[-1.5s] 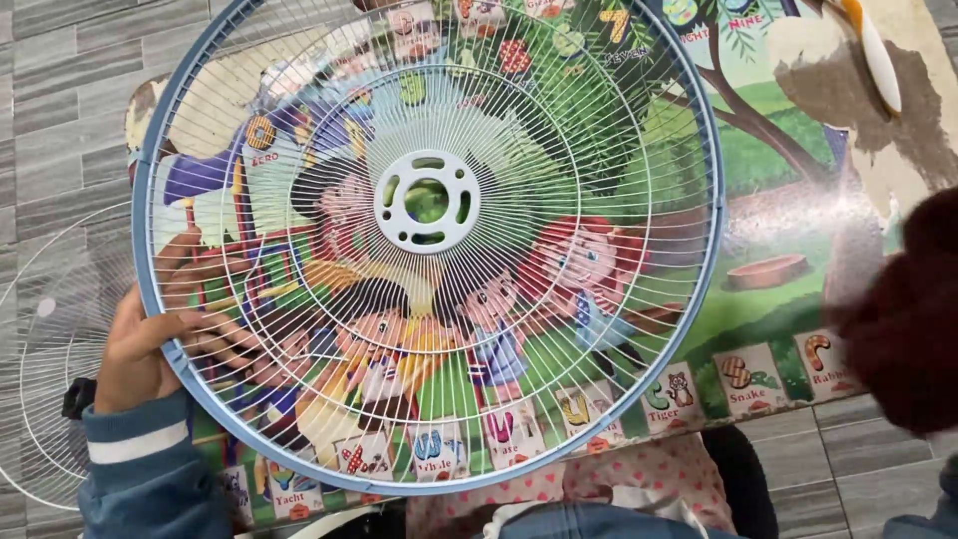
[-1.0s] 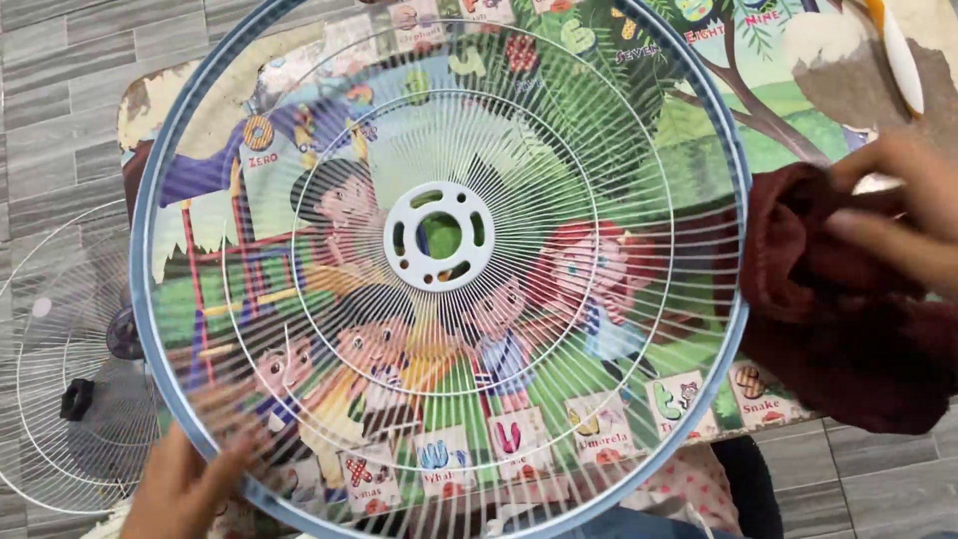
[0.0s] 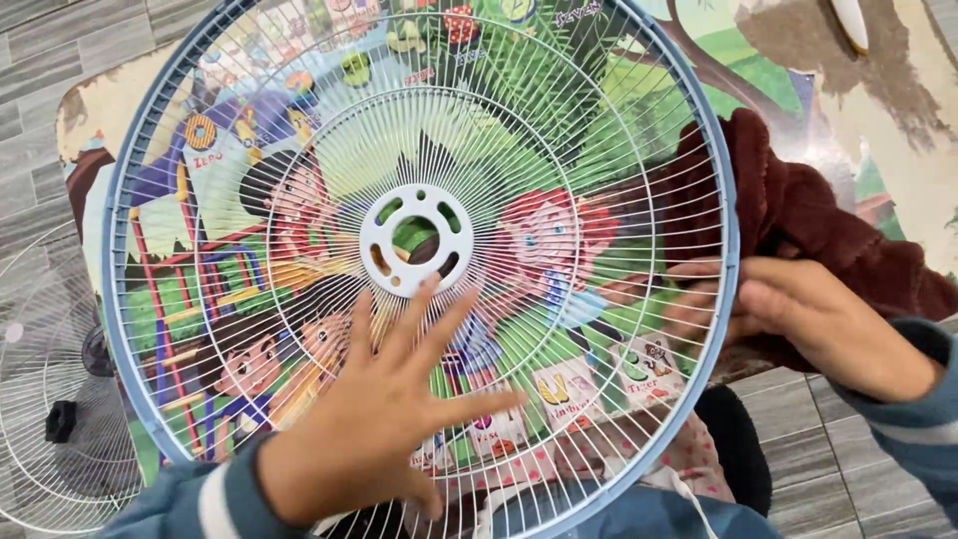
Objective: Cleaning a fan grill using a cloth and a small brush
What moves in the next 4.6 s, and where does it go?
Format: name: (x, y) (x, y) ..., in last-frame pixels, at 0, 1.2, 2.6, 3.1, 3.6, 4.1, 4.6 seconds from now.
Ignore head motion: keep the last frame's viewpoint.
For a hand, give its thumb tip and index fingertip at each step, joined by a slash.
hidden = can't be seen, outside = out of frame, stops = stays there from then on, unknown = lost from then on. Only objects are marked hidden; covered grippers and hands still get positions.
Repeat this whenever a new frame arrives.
blue-rimmed round fan grill: (416, 240) (408, 259) (371, 253) (370, 256) (373, 256) (403, 275) (405, 276)
left hand: (449, 521)/(526, 392) outside/(520, 426) (466, 353)/(498, 297) (469, 357)/(500, 301) (469, 354)/(500, 286) (445, 398)/(493, 289) (444, 397)/(496, 293)
right hand: (741, 284)/(690, 279) (693, 363)/(623, 284) (659, 310)/(609, 223) (657, 305)/(607, 227) (650, 355)/(596, 265) (675, 281)/(639, 241) (687, 328)/(631, 246)

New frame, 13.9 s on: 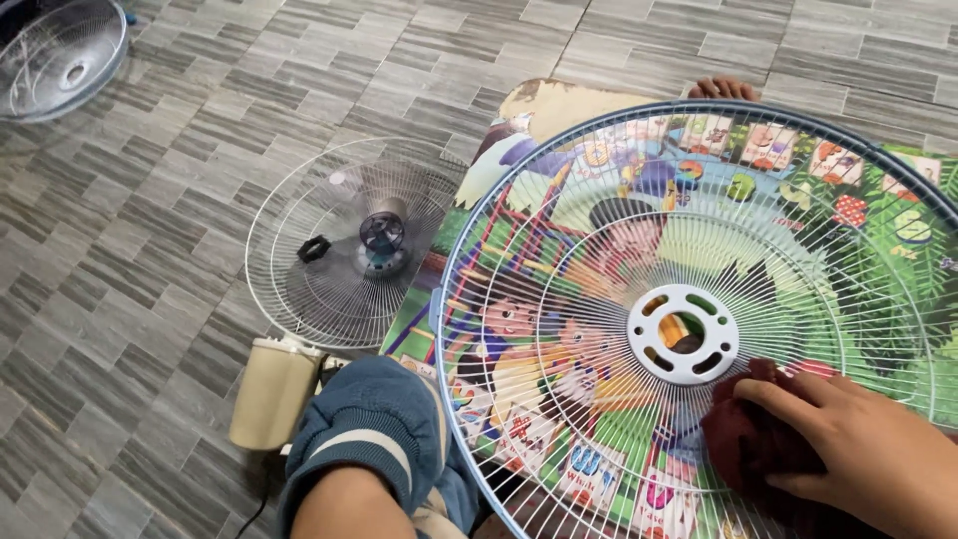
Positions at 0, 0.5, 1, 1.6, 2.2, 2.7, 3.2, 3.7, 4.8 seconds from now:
dark maroon cloth: (763, 434) (756, 449) (872, 433) (804, 424) (859, 347) (855, 309) (865, 362) outside (779, 413)
right hand: (786, 487)/(746, 383) (774, 498)/(724, 405) (876, 475)/(878, 421) (878, 399)/(869, 383) outside outside outside outside (917, 464)/(884, 450)

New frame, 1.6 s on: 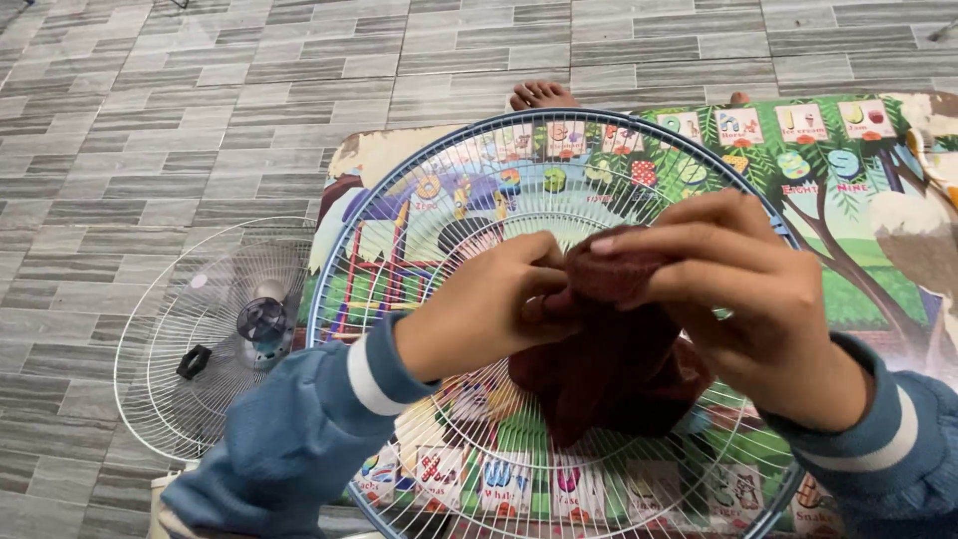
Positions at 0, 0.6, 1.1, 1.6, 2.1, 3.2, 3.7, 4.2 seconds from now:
blue-rimmed round fan grill: (557, 329) (557, 329) (557, 329) (557, 329) (557, 329) (557, 329) (552, 312) (562, 266)
dark maroon cloth: (614, 352) (637, 276) (622, 247) (656, 284) (679, 224) (601, 350) (797, 398) hidden
left hand: (563, 327)/(557, 310) (541, 285)/(527, 234) (469, 183)/(487, 159) (571, 319)/(551, 297) (469, 270)/(461, 263) (532, 346)/(527, 329) outside (512, 487)/(509, 486)
right hand: (648, 312)/(630, 303) (775, 147)/(799, 104) (757, 198)/(722, 141) (701, 296)/(688, 202) (821, 184)/(832, 90) (721, 350)/(699, 348) (867, 267)/(796, 280) unknown

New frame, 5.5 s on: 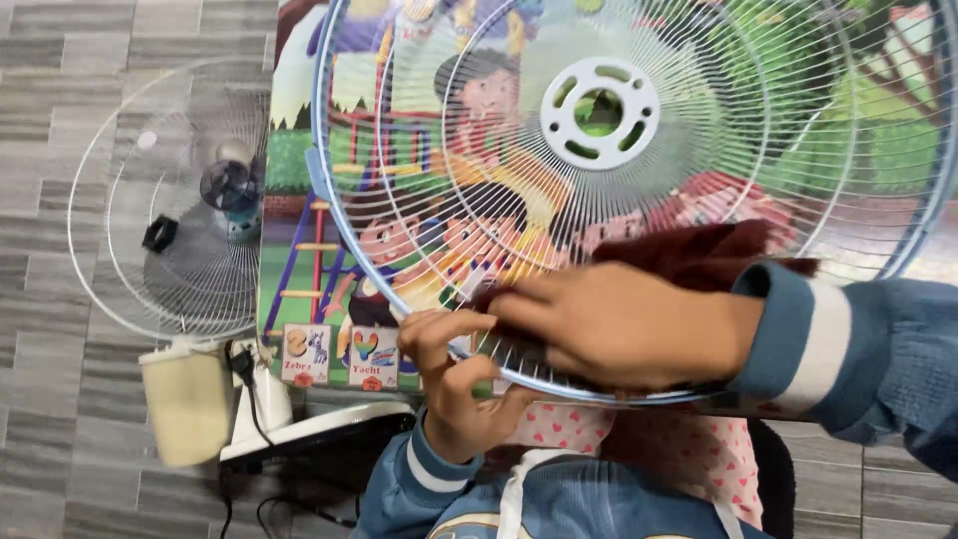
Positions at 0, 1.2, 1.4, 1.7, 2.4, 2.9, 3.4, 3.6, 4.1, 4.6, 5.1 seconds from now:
dark maroon cloth: (659, 277) (589, 351) (621, 284) (611, 206) (638, 219) (599, 349) (637, 197) (605, 272) (665, 182) (695, 277) (669, 164)
left hand: (551, 368)/(495, 365) (551, 392)/(460, 375) (557, 396)/(474, 385) (572, 400)/(534, 362) (565, 375)/(500, 336) (557, 369)/(500, 358) (564, 383)/(531, 327) (552, 368)/(517, 343) (577, 415)/(530, 342) (536, 380)/(492, 337) (572, 429)/(549, 414)
right hand: (554, 357)/(506, 305) (536, 365)/(469, 349) (534, 331)/(487, 311) (551, 167)/(502, 145) (510, 270)/(492, 223) (535, 338)/(496, 320) (504, 216)/(497, 186) (474, 332)/(457, 306) (559, 178)/(524, 119) (588, 384)/(544, 348) (571, 209)/(537, 152)

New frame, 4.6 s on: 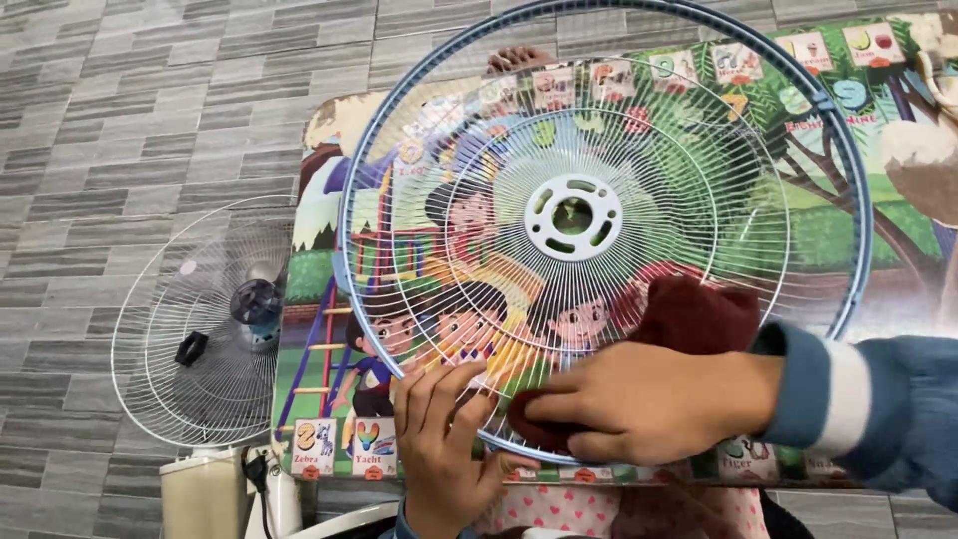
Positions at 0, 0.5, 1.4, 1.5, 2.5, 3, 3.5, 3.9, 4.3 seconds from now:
blue-rimmed round fan grill: (573, 217) (562, 223) (606, 222) (601, 221) (594, 213) (591, 221) (585, 222) (589, 219) (598, 232)
dark maroon cloth: (659, 344) (632, 252) (635, 250) (637, 263) (622, 295) (615, 412) (628, 300) (702, 362) (840, 348)
left hand: (533, 445)/(492, 407) (571, 496)/(547, 479) (593, 460)/(492, 412) (591, 458)/(489, 412) (570, 444)/(469, 402) (526, 423)/(475, 392) (546, 430)/(560, 423) (534, 425)/(529, 435) (540, 449)/(535, 443)
right hand: (578, 445)/(538, 414) (556, 292)/(524, 247) (566, 272)/(526, 224) (563, 292)/(516, 242) (540, 341)/(516, 295) (571, 407)/(504, 404) (535, 354)/(528, 317) (667, 435)/(596, 424) (874, 404)/(771, 350)

